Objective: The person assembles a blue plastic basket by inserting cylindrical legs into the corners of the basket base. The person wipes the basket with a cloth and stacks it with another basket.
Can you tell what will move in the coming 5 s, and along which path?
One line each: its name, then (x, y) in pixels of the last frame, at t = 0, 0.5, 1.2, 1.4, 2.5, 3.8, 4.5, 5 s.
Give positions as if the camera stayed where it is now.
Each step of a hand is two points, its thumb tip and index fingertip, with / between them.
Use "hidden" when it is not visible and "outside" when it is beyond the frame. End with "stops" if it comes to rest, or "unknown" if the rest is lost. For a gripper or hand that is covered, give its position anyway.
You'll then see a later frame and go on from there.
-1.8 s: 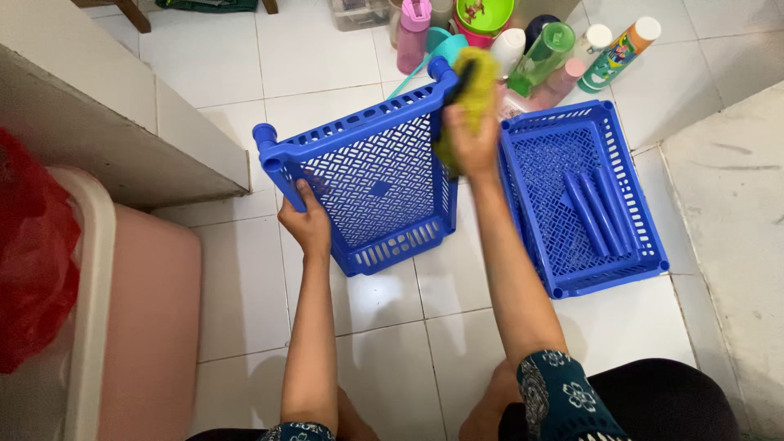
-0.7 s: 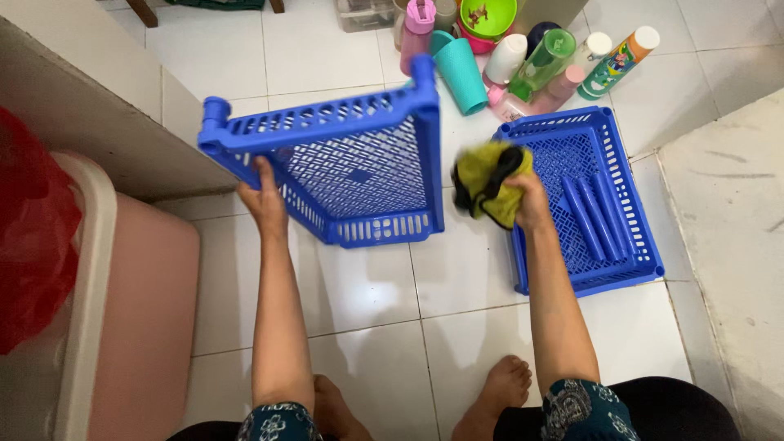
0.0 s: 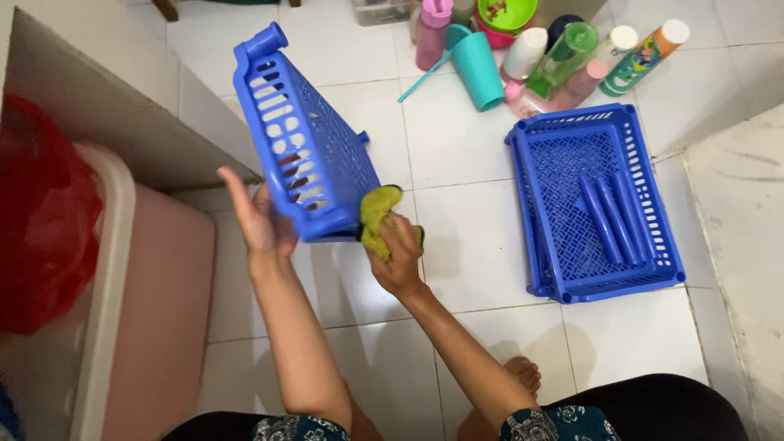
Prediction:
blue plastic basket tray: (312, 147) (334, 174) (362, 177) (359, 171) (362, 176) (355, 175) (349, 137) (350, 147)
yellow-green cloth with black trim: (383, 218) (380, 162) (425, 183) (371, 170) (439, 227) (454, 211) (522, 196) (449, 264)
left hand: (240, 171)/(286, 150) (266, 184)/(290, 188) (326, 189)/(336, 192) (331, 188)/(340, 191) (308, 188)/(318, 189) (291, 193)/(296, 182) (279, 154)/(285, 136) (340, 176)/(331, 146)
right hand: (370, 243)/(375, 225) (394, 134)/(375, 132) (417, 153)/(425, 153) (366, 153)/(375, 137) (438, 218)/(441, 203) (456, 196)/(460, 190) (555, 182)/(534, 177) (445, 234)/(434, 244)

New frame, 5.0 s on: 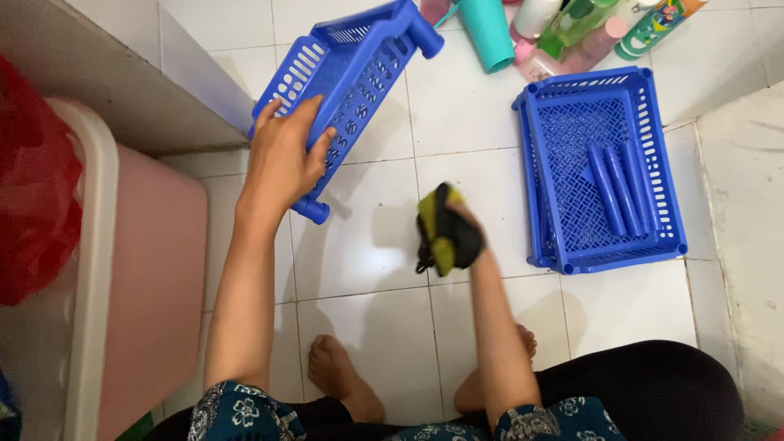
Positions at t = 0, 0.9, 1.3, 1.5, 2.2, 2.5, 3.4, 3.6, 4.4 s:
blue plastic basket tray: (343, 98) (347, 129) (343, 108) (337, 108) (328, 121) (343, 143) (372, 194) (372, 188) (400, 160)
yellow-green cloth with black trim: (446, 229) (421, 189) (373, 240) (342, 270) (401, 191) (413, 283) (490, 246) (504, 217) (519, 214)
blue cylindrical leg: (606, 190) (606, 190) (606, 190) (606, 190) (606, 190) (606, 190) (606, 190) (606, 190) (626, 179)
left hand: (331, 130)/(322, 95) (336, 175)/(339, 143) (327, 147)/(330, 113) (320, 150)/(326, 117) (318, 182)/(330, 154) (338, 230)/(351, 214) (364, 289)/(379, 281) (365, 284)/(379, 275) (425, 246)/(422, 222)
right hand: (442, 198)/(431, 209) (417, 186)/(413, 166) (366, 247)/(368, 244) (332, 287)/(319, 273) (407, 211)/(406, 203) (407, 291)/(396, 279) (479, 243)/(479, 229) (488, 209)/(500, 196) (616, 202)/(630, 192)

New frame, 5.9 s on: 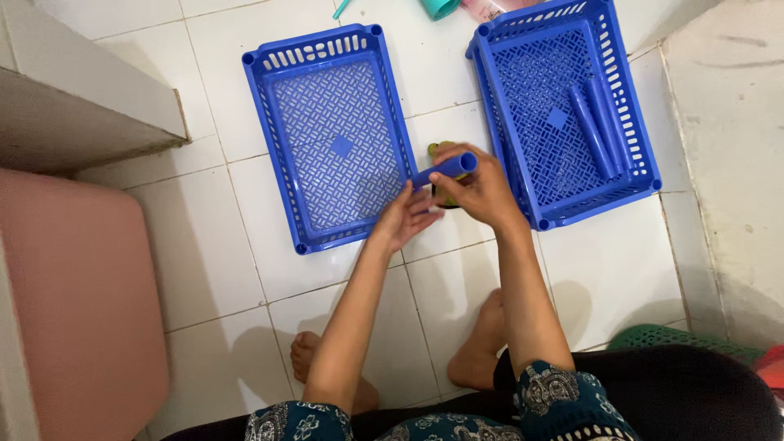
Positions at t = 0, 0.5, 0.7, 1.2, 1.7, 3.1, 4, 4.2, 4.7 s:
blue plastic basket tray: (334, 141) (317, 133) (286, 103) (285, 102) (287, 101) (287, 115) (281, 130) stops
blue cylindrical leg: (443, 172) (406, 154) (382, 135) (381, 152) (393, 155) (416, 158) (416, 158) (418, 159) (423, 155)
left hand: (409, 182)/(429, 193) (398, 215)/(390, 205) (370, 180)/(362, 170) (369, 181)/(359, 172) (339, 203)/(339, 177) (343, 206)/(346, 204) (377, 200)/(378, 181) stops
right hand: (431, 178)/(437, 163) (389, 160)/(395, 152) (368, 142)/(377, 135) (367, 155)/(374, 148) (385, 156)/(389, 147) (410, 158)/(412, 150) (413, 157)/(415, 149) (413, 157)/(415, 149) (420, 155)/(421, 147)

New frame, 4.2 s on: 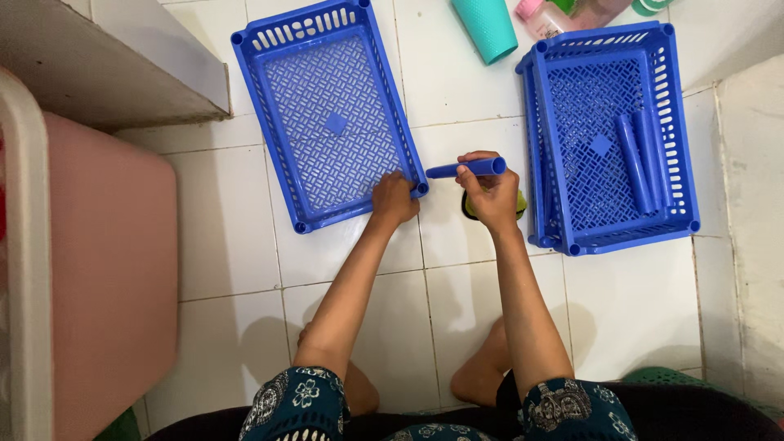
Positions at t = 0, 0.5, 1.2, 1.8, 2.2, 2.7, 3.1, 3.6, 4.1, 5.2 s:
blue cylindrical leg: (466, 169) (472, 167) (492, 161) (509, 197) (499, 195) (500, 155) (489, 139) (511, 145) (463, 163) (429, 181)
left hand: (411, 201)/(413, 188) (415, 204)/(417, 189) (424, 201)/(437, 183) (439, 197)/(443, 166) (438, 194)/(440, 164) (421, 187)/(425, 165) (430, 179)/(429, 178) (431, 162)/(436, 147) (413, 199)/(411, 180) (422, 193)/(416, 187)
right hand: (460, 167)/(463, 159) (466, 165)/(469, 158) (491, 158)/(494, 150) (478, 184)/(476, 174) (467, 178)/(467, 173) (473, 128)/(473, 132) (466, 110)/(468, 116) (497, 113)/(494, 119) (458, 136)/(463, 154) (411, 166)/(423, 183)

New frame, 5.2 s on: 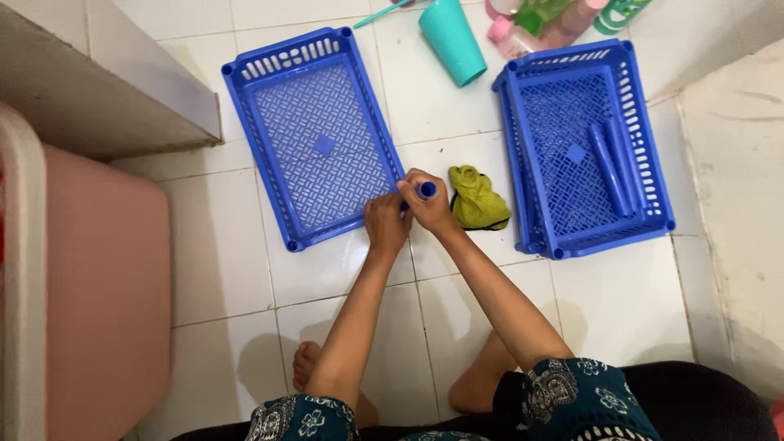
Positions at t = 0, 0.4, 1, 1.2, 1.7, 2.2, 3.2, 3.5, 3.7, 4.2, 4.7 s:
blue plastic basket tray: (318, 140) (343, 142) (360, 143) (357, 144) (355, 128) (354, 133) (350, 133) (352, 133) (354, 133) (351, 130) (346, 130)
blue cylindrical leg: (418, 196) (481, 127) stops
blue cylindrical leg: (609, 170) (609, 170) (600, 163) (585, 152) (570, 140) (380, 215) (377, 234) (371, 236) (376, 237) (379, 233) (382, 228)
left hand: (412, 208)/(406, 202) (444, 194)/(433, 186) (410, 233)/(402, 210) (403, 226)/(404, 213) (406, 199)/(395, 177) (376, 252)/(374, 221) (387, 246)/(375, 228) (382, 242)/(374, 231) (387, 239)/(379, 232) (393, 227)/(386, 217) (394, 225)/(387, 223)
right hand: (401, 183)/(413, 198) (471, 187)/(480, 135) (588, 197)/(605, 187) (581, 168)/(600, 156) (595, 135)/(600, 119) (378, 220)/(379, 204) (377, 248)/(377, 234) (372, 247)/(371, 229) (377, 246)/(376, 229) (370, 240)/(375, 235) (367, 228)/(383, 239)

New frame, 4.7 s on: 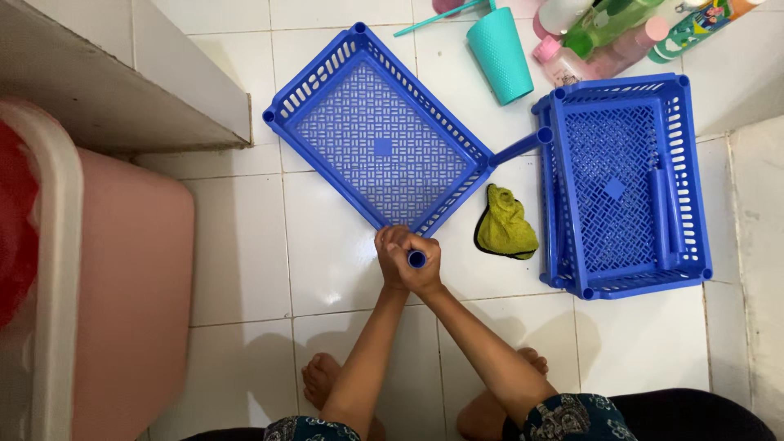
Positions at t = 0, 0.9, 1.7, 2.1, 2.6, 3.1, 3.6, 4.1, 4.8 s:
blue plastic basket tray: (381, 142) (378, 153) (352, 203) (352, 213) (381, 147) (417, 164) (384, 155) (390, 153) (395, 163)
blue cylindrical leg: (521, 147) (510, 176) (324, 42) stops
blue cylindrical leg: (414, 255) (383, 266) (199, 236) (478, 43) stops
pair of blue cylindrical legs: (665, 217) (665, 217) (665, 217) (665, 217) (665, 217) (665, 217) (665, 217) (675, 210) (467, 187)
left hand: (418, 241)/(411, 238) (391, 256)/(383, 245) (237, 228)/(233, 230) (259, 247)/(276, 273) (168, 193)/(219, 163) (354, 202)/(343, 193) (327, 214)/(320, 201) (339, 215)/(313, 196) (460, 212)/(491, 198)
right hand: (393, 244)/(408, 258) (507, 160)/(515, 149) (368, 334)/(340, 303) (444, 176)/(454, 166) (480, 214)/(484, 217) (377, 261)/(390, 256) (515, 207)/(509, 200) (641, 235)/(675, 234) (456, 213)/(453, 187)

